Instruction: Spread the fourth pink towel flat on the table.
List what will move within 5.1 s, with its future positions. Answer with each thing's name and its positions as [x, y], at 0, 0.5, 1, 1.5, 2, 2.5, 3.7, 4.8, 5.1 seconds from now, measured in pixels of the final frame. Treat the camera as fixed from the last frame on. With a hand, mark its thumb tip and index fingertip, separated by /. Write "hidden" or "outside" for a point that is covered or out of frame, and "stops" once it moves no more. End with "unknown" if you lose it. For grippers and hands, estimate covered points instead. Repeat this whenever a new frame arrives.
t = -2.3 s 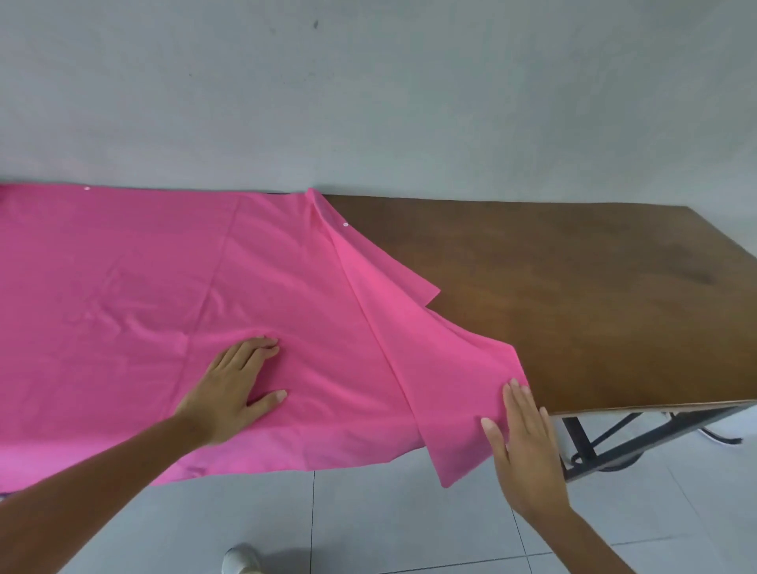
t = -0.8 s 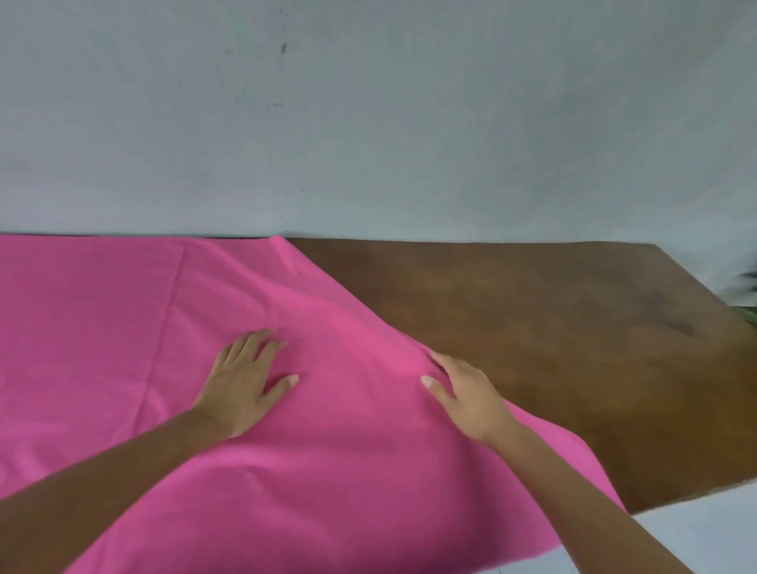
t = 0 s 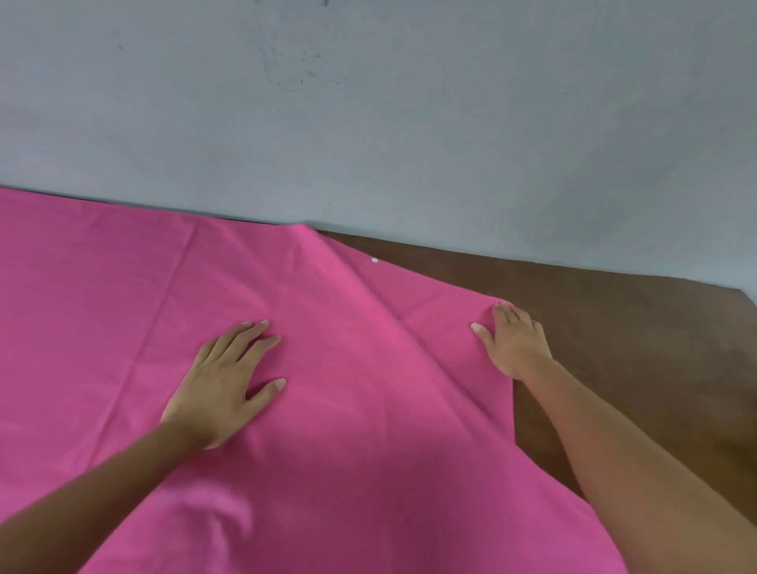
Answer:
large pink towel: [225, 396] [263, 384] [253, 395] [245, 398] [314, 393] [385, 412] [350, 465] [73, 464] outside
left hand: [279, 380]/[276, 341] [283, 379]/[280, 338] [283, 377]/[278, 338] [297, 376]/[291, 342] [428, 422]/[430, 396] [566, 434]/[575, 415] [527, 420]/[524, 429] [263, 403]/[254, 419] [173, 418]/[158, 440]
right hand: [476, 324]/[499, 307] [492, 275]/[503, 259] [488, 293]/[503, 282] [508, 437]/[526, 406] outside/[616, 539] outside/[644, 573] outside outside outside

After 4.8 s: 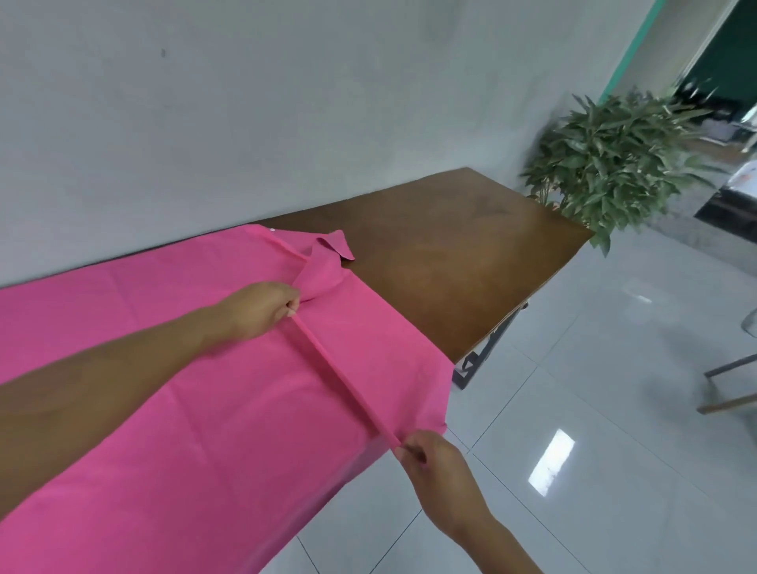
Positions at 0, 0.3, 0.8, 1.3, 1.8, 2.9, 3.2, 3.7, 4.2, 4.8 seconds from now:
large pink towel: [195, 391] [157, 440] outside outside outside outside outside outside outside outside
left hand: [278, 313]/[282, 317] [235, 340]/[240, 348] [67, 420]/[88, 424] outside outside unknown
right hand: [399, 449]/[411, 470] [372, 508]/[385, 532] outside outside unknown

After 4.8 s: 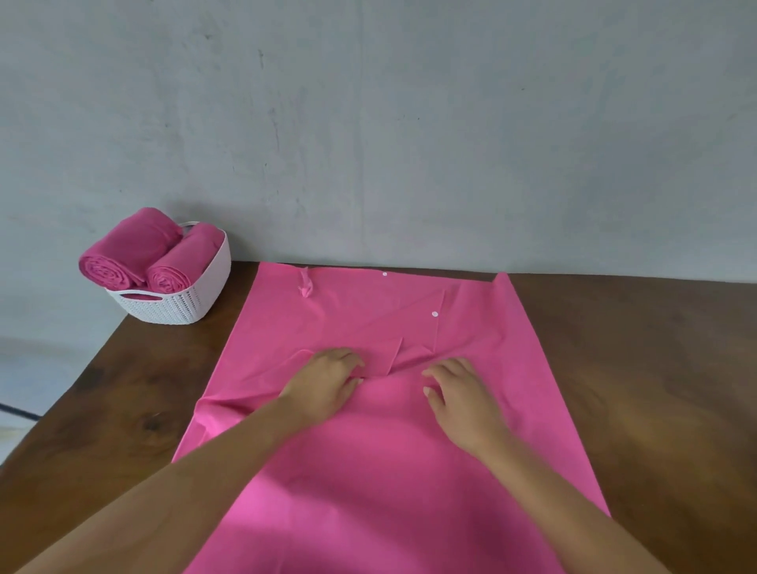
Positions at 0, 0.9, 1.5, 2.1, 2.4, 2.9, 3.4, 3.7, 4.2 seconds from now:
large pink towel: [390, 432] [359, 383] [356, 367] [354, 363] [361, 379] [372, 400] [364, 404] [357, 405] [367, 406]
left hand: [354, 379]/[356, 369] [298, 312]/[287, 315] [261, 286]/[252, 295] [257, 262]/[255, 270] [252, 283]/[251, 287] [254, 317]/[252, 325] [255, 318]/[253, 327] [257, 315]/[254, 326] [254, 307]/[249, 314]
right hand: [429, 385]/[423, 370] [338, 296]/[341, 291] [316, 274]/[302, 279] [333, 274]/[316, 269] [405, 295]/[397, 282] [448, 293]/[445, 283] [452, 338]/[449, 339] [442, 335]/[441, 341] [462, 302]/[484, 303]

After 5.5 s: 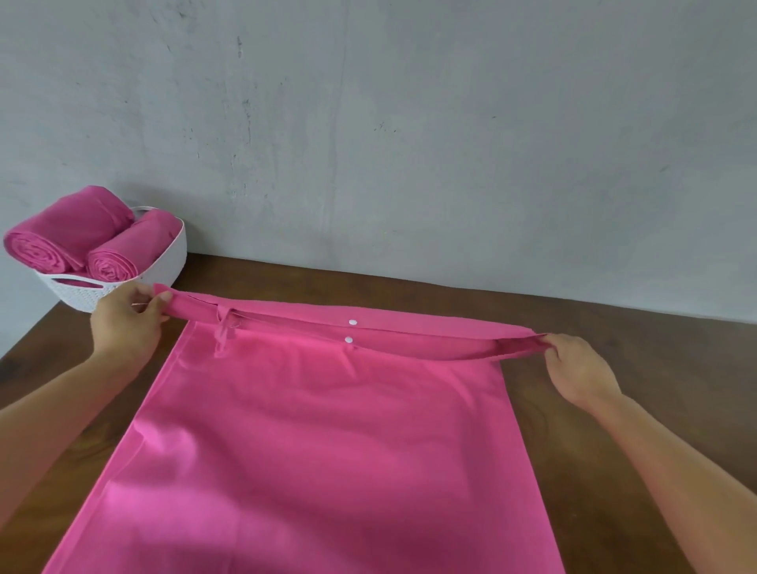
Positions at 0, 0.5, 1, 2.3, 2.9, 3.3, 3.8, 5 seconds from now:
large pink towel: [331, 450] [327, 480] [299, 558] outside outside outside outside [373, 492]
left hand: [170, 293]/[167, 301] [141, 342]/[145, 347] [42, 455]/[42, 451] outside outside outside [71, 568]/outside [211, 354]/[205, 359]
right hand: [553, 349]/[537, 341] [550, 425]/[555, 437] outside outside outside outside [645, 569]/outside [559, 387]/[559, 388]

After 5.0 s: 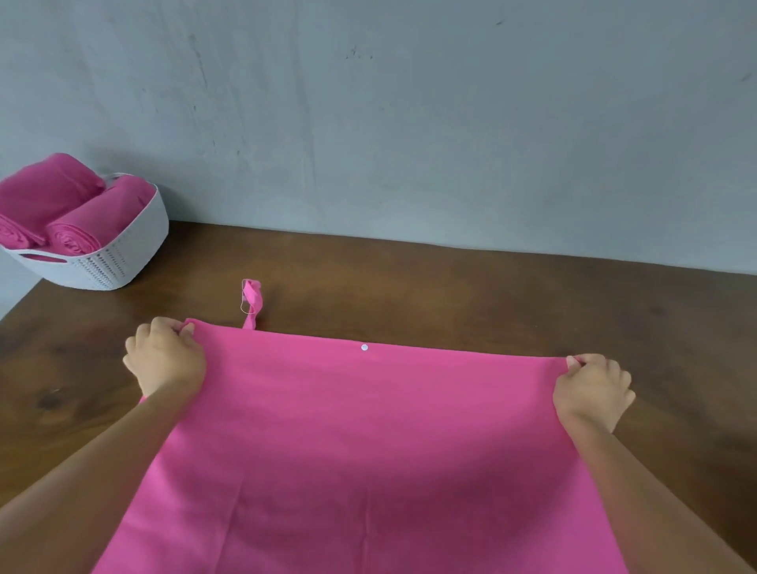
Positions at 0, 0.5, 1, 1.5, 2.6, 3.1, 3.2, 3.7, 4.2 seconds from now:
large pink towel: [367, 467] [367, 411] [369, 377] [361, 370] [361, 372] [364, 385] stops
left hand: [183, 330]/[179, 334] [221, 269]/[219, 273] [239, 236]/[238, 234] [243, 230]/[238, 226] [400, 316]/[384, 289] [398, 319]/[383, 293] [397, 321]/[383, 295] [397, 322]/[382, 297] [503, 362]/[506, 343]
right hand: [578, 365]/[579, 366] [559, 299]/[564, 301] [545, 260]/[556, 265] [538, 253]/[549, 256] [556, 355]/[571, 336] [601, 516]/[626, 467] [613, 556]/[643, 501] outside outside

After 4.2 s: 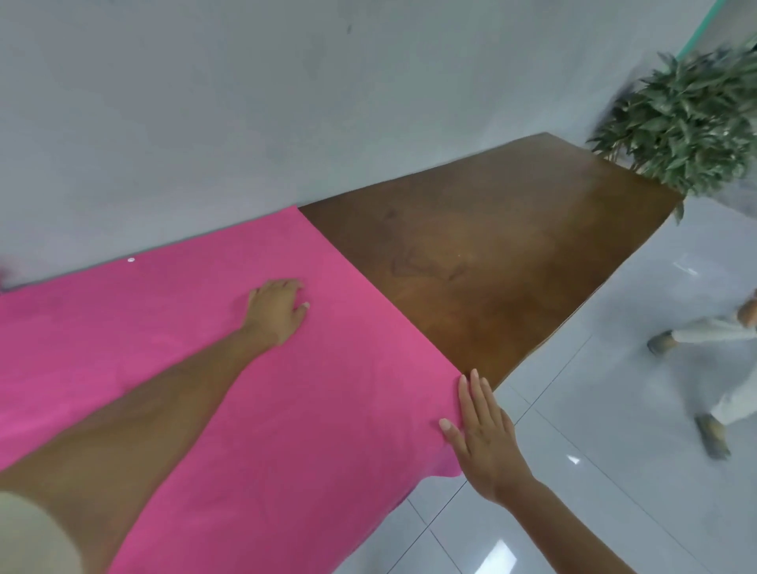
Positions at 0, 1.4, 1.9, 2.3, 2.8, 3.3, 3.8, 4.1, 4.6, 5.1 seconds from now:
large pink towel: [225, 396] [236, 412] [185, 449] [193, 452] [203, 446] [216, 437] [181, 456] [172, 477] [155, 506] [168, 500]
left hand: [303, 304]/[299, 289] [310, 279]/[311, 284] [191, 318]/[200, 321] outside/[13, 383] outside outside outside/[44, 535] outside [78, 541]/[31, 532] [47, 448]/[36, 446]
right hand: [449, 418]/[467, 375] [454, 419]/[464, 433] [336, 564]/outside outside outside outside outside [183, 559]/[173, 533] [205, 541]/[192, 524] [192, 491]/[182, 478]

